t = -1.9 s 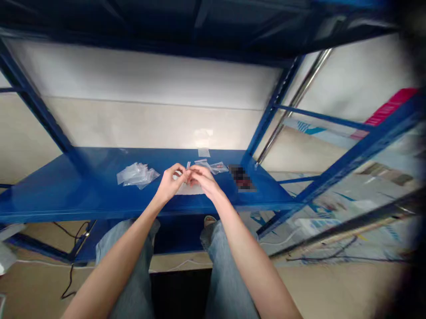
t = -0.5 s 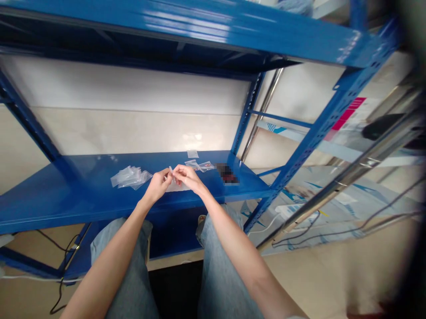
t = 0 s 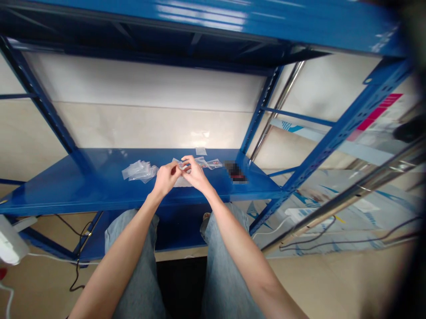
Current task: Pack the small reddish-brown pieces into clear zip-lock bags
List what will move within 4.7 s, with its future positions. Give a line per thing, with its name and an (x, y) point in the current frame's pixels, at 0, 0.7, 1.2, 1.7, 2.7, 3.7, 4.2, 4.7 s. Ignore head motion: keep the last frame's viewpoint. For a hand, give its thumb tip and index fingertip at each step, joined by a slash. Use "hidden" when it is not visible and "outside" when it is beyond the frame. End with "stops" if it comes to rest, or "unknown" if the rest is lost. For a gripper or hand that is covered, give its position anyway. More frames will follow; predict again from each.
small clear zip-lock bag: (178, 166) (185, 163) (182, 163) (192, 160) (167, 161) (159, 169) stops
left hand: (178, 168)/(178, 174) (179, 163)/(176, 158) (181, 163)/(178, 159) (188, 156)/(196, 148) (163, 157)/(164, 156) (179, 175)/(184, 169) (193, 179)/(197, 172) (195, 185)/(200, 177)
right hand: (181, 170)/(182, 163) (190, 167)/(190, 165) (198, 155)/(190, 157) (201, 155)/(193, 157) unknown

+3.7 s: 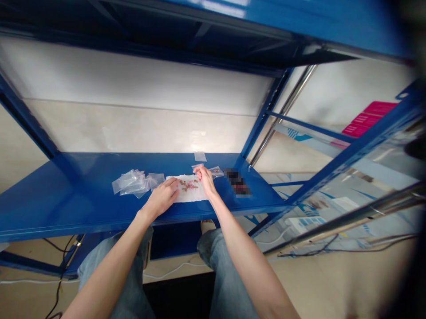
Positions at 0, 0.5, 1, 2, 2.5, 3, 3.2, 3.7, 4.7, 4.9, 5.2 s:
small clear zip-lock bag: (198, 167) (198, 167) (198, 167) (198, 167) (199, 170) (198, 163) (184, 175) (183, 179) (181, 186) stops
left hand: (177, 190)/(182, 182) (193, 195)/(197, 186) (195, 201)/(200, 191) (199, 202)/(198, 204) (189, 186)/(188, 190) (184, 179)/(184, 185) (176, 169)/(182, 176) (182, 178)/(182, 179) (183, 183)/(182, 187) (180, 184)/(181, 186) (178, 186)/(179, 187)
right hand: (201, 164)/(195, 174) (197, 163)/(190, 173) (192, 166)/(188, 177) (210, 166)/(205, 169) (205, 172)/(202, 172) (203, 168)/(201, 167) (194, 178)/(190, 176) (191, 178)/(188, 178) (183, 182)/(182, 186) (187, 181)/(186, 183) (185, 184)/(182, 176)

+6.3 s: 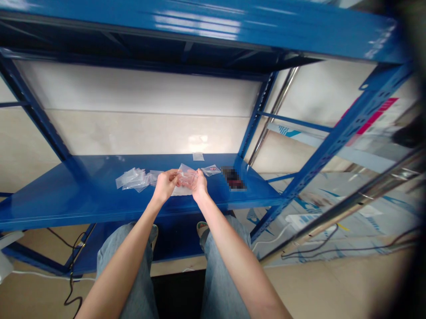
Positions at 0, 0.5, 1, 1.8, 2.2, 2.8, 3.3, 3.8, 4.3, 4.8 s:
small clear zip-lock bag: (186, 175) (189, 172) (183, 171) (145, 167) (153, 172) stops
small clear zip-lock bag: (211, 170) (211, 170) (211, 170) (211, 170) (211, 170) (211, 170) (211, 170) (204, 164) (169, 164) (174, 166)
left hand: (184, 174)/(184, 171) (185, 167)/(186, 160) (177, 166)/(178, 164) (141, 167)/(134, 162) (158, 174)/(159, 166) (175, 189)/(180, 183) (179, 187)/(182, 178) (177, 182)/(180, 175) (178, 172)/(178, 175) (180, 174)/(181, 172)
right hand: (198, 167)/(189, 171) (198, 173)/(192, 171) (193, 166)/(192, 172) (201, 161)/(199, 166) (185, 161)/(182, 169) (175, 173)/(176, 179) (191, 166)/(188, 164) (207, 166)/(204, 166) (180, 172)/(177, 174) (183, 171)/(180, 176)

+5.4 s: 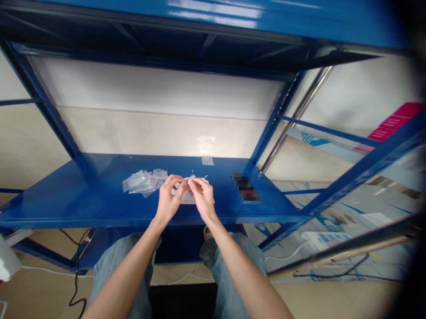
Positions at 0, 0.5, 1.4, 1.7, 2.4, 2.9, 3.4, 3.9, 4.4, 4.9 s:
small clear zip-lock bag: (188, 182) (186, 179) (188, 187) (188, 193) (189, 193) (195, 182) (193, 185) (194, 188) (192, 180) (194, 177)
left hand: (187, 182)/(189, 184) (185, 183)/(186, 183) (187, 188)/(190, 189) (187, 191)/(186, 196) (186, 193)/(184, 199) (182, 187)/(183, 183) (187, 184)/(187, 185) (190, 188)/(190, 181) (188, 177)/(190, 171) (191, 178)/(192, 174)
right hand: (189, 181)/(187, 183) (187, 179)/(184, 181) (187, 187)/(187, 189) (191, 191)/(192, 194) (187, 191)/(191, 193) (200, 182)/(202, 181) (202, 182)/(203, 172) (204, 179)/(196, 181) (200, 179)/(191, 180) (202, 179)/(194, 179)

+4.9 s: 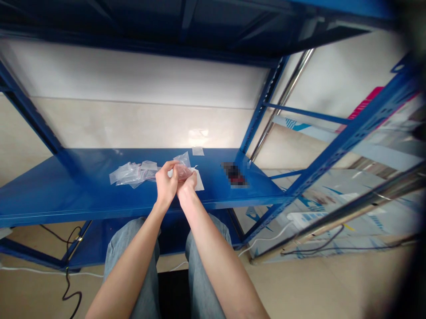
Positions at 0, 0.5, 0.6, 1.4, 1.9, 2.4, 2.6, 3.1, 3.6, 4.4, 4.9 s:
small clear zip-lock bag: (182, 165) (151, 157) (148, 158) (149, 167) (149, 167) (149, 167) (149, 167) (149, 167) (149, 167) (149, 167) (145, 162)
heap of small reddish-brown pieces: (183, 177) (183, 177) (183, 177) (180, 175) (177, 177) (176, 176) (178, 175) (174, 168) (173, 176) stops
left hand: (178, 164)/(179, 161) (141, 155)/(143, 154) (140, 155)/(140, 153) (179, 185)/(180, 170) (191, 195)/(193, 180) (192, 193)/(188, 178) (191, 190)/(185, 175) (195, 190)/(192, 175) (167, 180)/(169, 169) (150, 175)/(148, 162) (143, 166)/(147, 166)
right hand: (192, 167)/(183, 167) (201, 157)/(201, 161) (201, 154)/(201, 158) (184, 150)/(182, 158) (183, 151)/(178, 160) (182, 153)/(177, 162) (183, 153)/(179, 160) (183, 161)/(183, 162) (183, 168)/(180, 168) (192, 165)/(186, 163) (176, 169)/(171, 167)

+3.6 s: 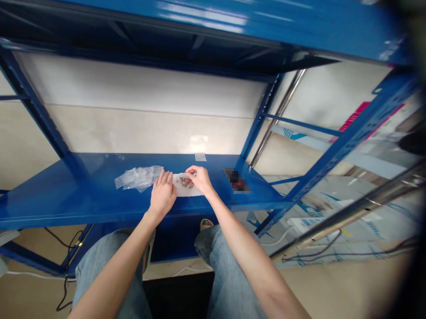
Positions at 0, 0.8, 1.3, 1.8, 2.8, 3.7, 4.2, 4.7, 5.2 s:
small clear zip-lock bag: (155, 172) (155, 172) (153, 168) (177, 173) (156, 173) stops
left hand: (173, 185)/(175, 174) (156, 179)/(154, 167) (152, 171)/(155, 171) (176, 184)/(175, 165) (177, 198)/(183, 197) (181, 184)/(183, 182) (180, 190)/(184, 188) (180, 190)/(181, 188) (181, 186)/(181, 185)
right hand: (187, 173)/(185, 174) (197, 171)/(191, 169) (183, 175)/(178, 172) (182, 174)/(184, 164) (173, 206)/(164, 198) (199, 180)/(194, 180) (197, 183)/(194, 182) (196, 182)/(195, 182) (179, 182)/(178, 181)

